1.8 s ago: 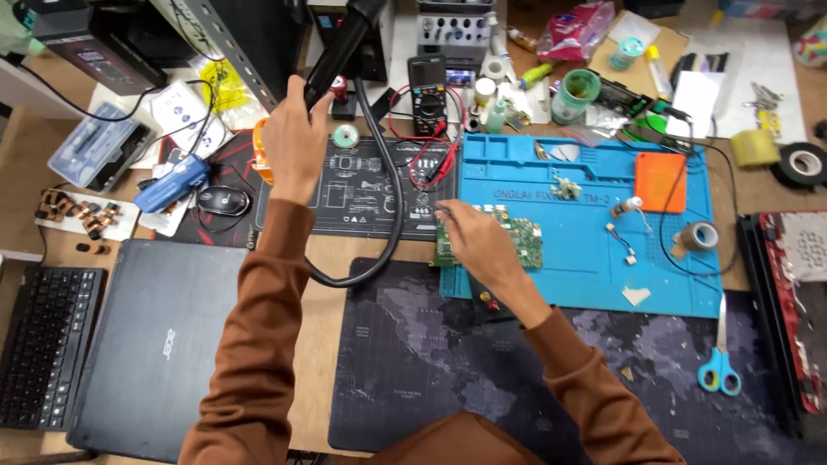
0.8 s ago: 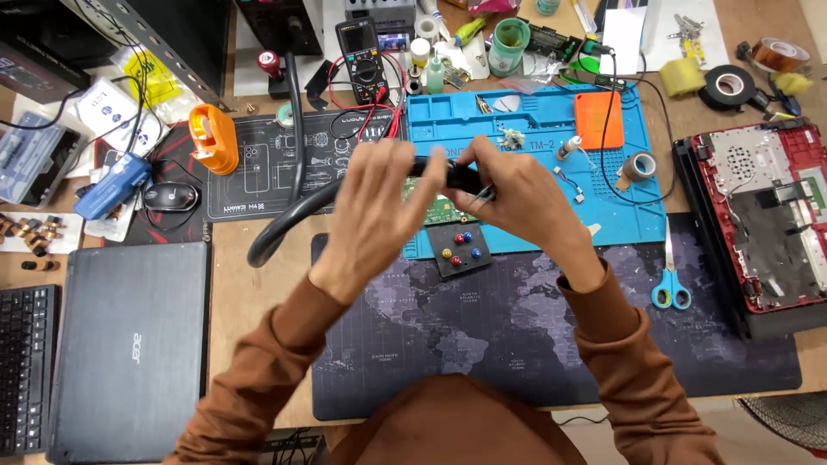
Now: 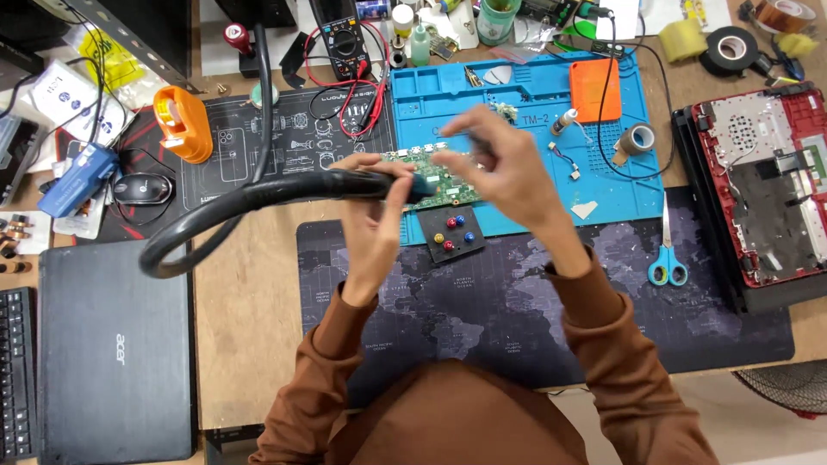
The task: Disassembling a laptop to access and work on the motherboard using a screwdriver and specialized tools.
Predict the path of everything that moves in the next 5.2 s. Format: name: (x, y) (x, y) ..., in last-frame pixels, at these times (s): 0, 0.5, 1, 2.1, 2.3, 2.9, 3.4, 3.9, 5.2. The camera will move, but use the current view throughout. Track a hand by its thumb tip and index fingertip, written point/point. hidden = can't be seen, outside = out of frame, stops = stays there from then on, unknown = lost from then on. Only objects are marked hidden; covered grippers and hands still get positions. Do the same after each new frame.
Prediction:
black hot air gun with hose: (385, 186) (337, 160) (350, 145) (346, 154) (338, 162) (380, 183) (399, 177) (405, 175) (441, 148)
metal tweezers: (499, 165) (508, 160) (494, 110) (453, 80) (461, 89) (504, 179) (505, 181) (521, 175) (505, 183)
left hand: (406, 176)/(379, 156) (334, 127)/(330, 140) (355, 109)/(359, 133) (355, 123)/(359, 147) (346, 128)/(352, 151) (392, 147)/(394, 172) (413, 144)/(416, 167) (420, 144)/(423, 167) (475, 130)/(467, 159)
right hand: (433, 161)/(440, 138) (508, 168)/(500, 157) (478, 109)/(478, 98) (437, 85)/(440, 79) (449, 92)/(454, 86) (487, 182)/(489, 176) (485, 184)/(488, 179) (533, 171)/(524, 168) (484, 187)/(487, 181)

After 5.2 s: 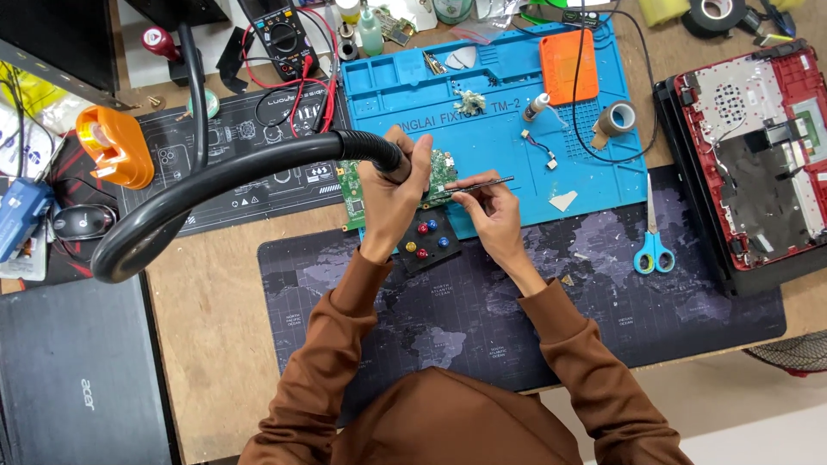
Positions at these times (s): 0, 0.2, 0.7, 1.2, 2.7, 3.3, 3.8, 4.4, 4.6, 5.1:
black hot air gun with hose: (394, 163) (392, 163) (388, 164) (380, 166) (291, 124) (278, 141) (327, 164) (383, 163) stops
metal tweezers: (474, 186) (473, 186) (473, 186) (476, 185) (409, 81) (412, 79) (473, 159) (472, 187) stops
left hand: (429, 140)/(425, 172) (427, 140)/(422, 170) (423, 141)/(419, 172) (416, 142)/(413, 174) (287, 83)/(306, 109) (273, 97)/(293, 126) (333, 123)/(348, 152) (421, 142)/(416, 176) stops
right hand: (452, 192)/(454, 186) (452, 192)/(454, 186) (452, 192)/(454, 185) (454, 190)/(458, 185) (392, 90)/(399, 81) (395, 89)/(402, 79) (456, 167)/(462, 161) (454, 194)/(460, 188) stops

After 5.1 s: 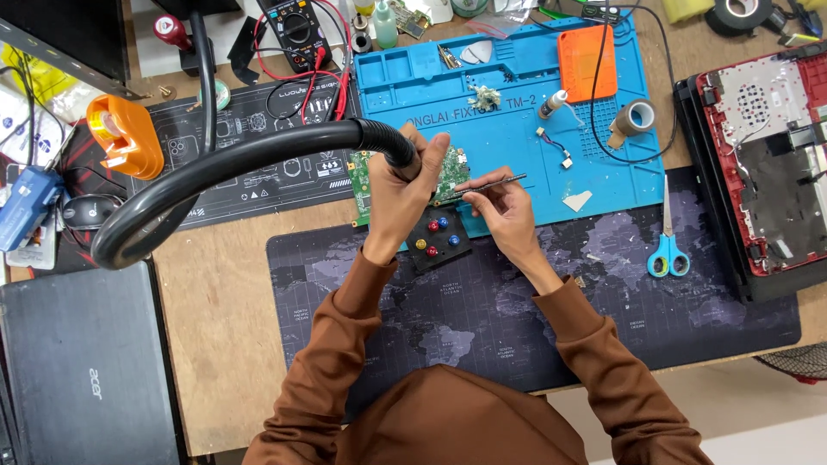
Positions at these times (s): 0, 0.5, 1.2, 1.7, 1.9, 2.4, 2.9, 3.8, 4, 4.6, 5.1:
black hot air gun with hose: (404, 158) (404, 158) (402, 157) (364, 151) (331, 134) (303, 105) (307, 106) (299, 143) (306, 150) (322, 166) (381, 164)
metal tweezers: (485, 187) (484, 187) (483, 187) (493, 173) (486, 132) (424, 77) (419, 79) (490, 170) (511, 202) (492, 176) (484, 186)
left hand: (442, 138)/(434, 172) (443, 139)/(433, 172) (440, 139)/(428, 171) (401, 120)/(399, 153) (350, 90)/(359, 122) (308, 60)/(322, 92) (311, 63)/(324, 93) (301, 104)/(316, 132) (306, 109)/(322, 138) (327, 126)/(339, 157) (423, 142)/(413, 175)
right hand: (466, 192)/(473, 188) (465, 192)/(471, 188) (465, 194)/(470, 188) (471, 179)/(478, 175) (462, 141)/(467, 134) (408, 84)/(413, 77) (402, 87)/(408, 77) (458, 169)/(474, 168) (475, 202)/(499, 202) (467, 183)/(477, 179) (466, 192)/(471, 187)

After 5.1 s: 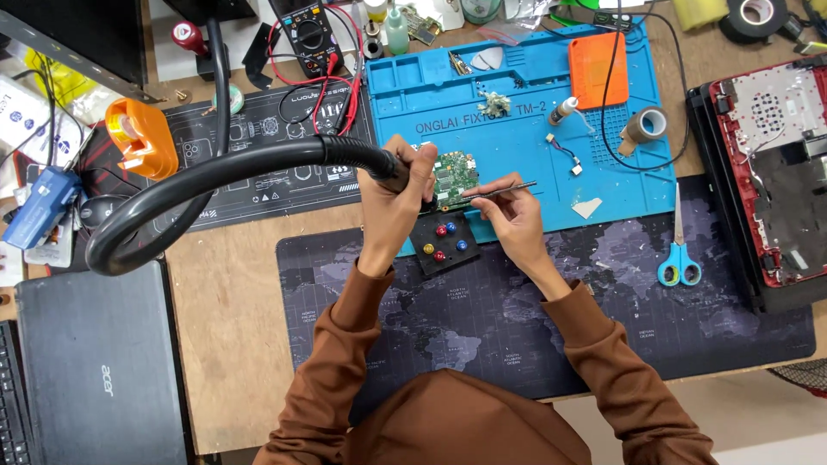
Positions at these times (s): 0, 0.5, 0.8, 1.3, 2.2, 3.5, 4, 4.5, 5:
black hot air gun with hose: (392, 171) (406, 169) (404, 168) (403, 169) (399, 167) (305, 155) (276, 134) (274, 138) (275, 147)
metal tweezers: (494, 192) (493, 195) (491, 196) (490, 196) (489, 197) (471, 125) (419, 73) (417, 76) (429, 79)
left hand: (433, 149)/(424, 181) (447, 148)/(439, 180) (443, 148)/(435, 179) (444, 150)/(434, 180) (439, 146)/(429, 178) (307, 112)/(321, 148) (269, 95)/(281, 123) (269, 99)/(279, 125) (270, 106)/(281, 134)
right hand: (475, 198)/(481, 193) (472, 200)/(479, 195) (470, 200)/(477, 194) (470, 200)/(477, 195) (469, 203)/(477, 196) (451, 131)/(456, 126) (406, 82)/(411, 73) (402, 84)/(408, 77) (418, 87)/(422, 79)

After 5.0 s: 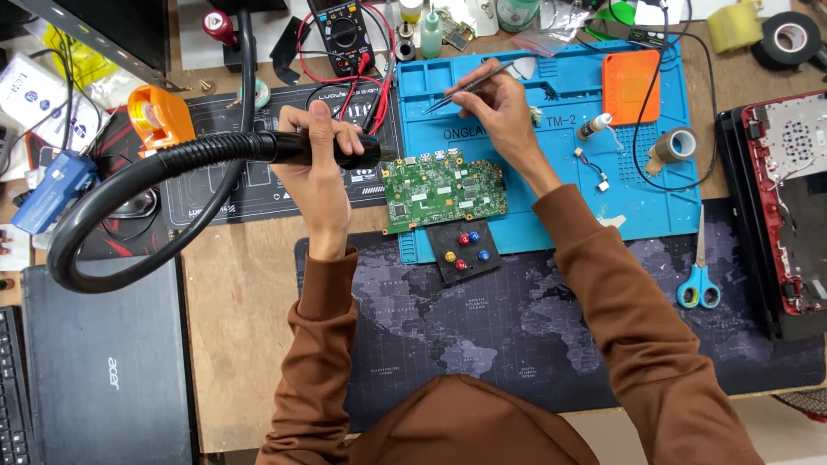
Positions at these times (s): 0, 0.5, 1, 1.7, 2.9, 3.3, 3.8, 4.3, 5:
black hot air gun with hose: (319, 150) (401, 180) (437, 179) (447, 178) (439, 181) (456, 178) stops
metal tweezers: (467, 87) (532, 185) (520, 205) (515, 209) (535, 204) (528, 204) stops
left hand: (319, 108)/(325, 136) (429, 144)/(428, 173) (481, 162)/(464, 192) (489, 160)/(474, 192) (481, 163)/(467, 194) (499, 159)/(483, 190) stops
right hand: (454, 93)/(459, 86) (505, 190)/(511, 186) (500, 209)/(507, 203) (493, 213)/(501, 205) (513, 206)/(520, 199) (509, 208)/(516, 201) stops

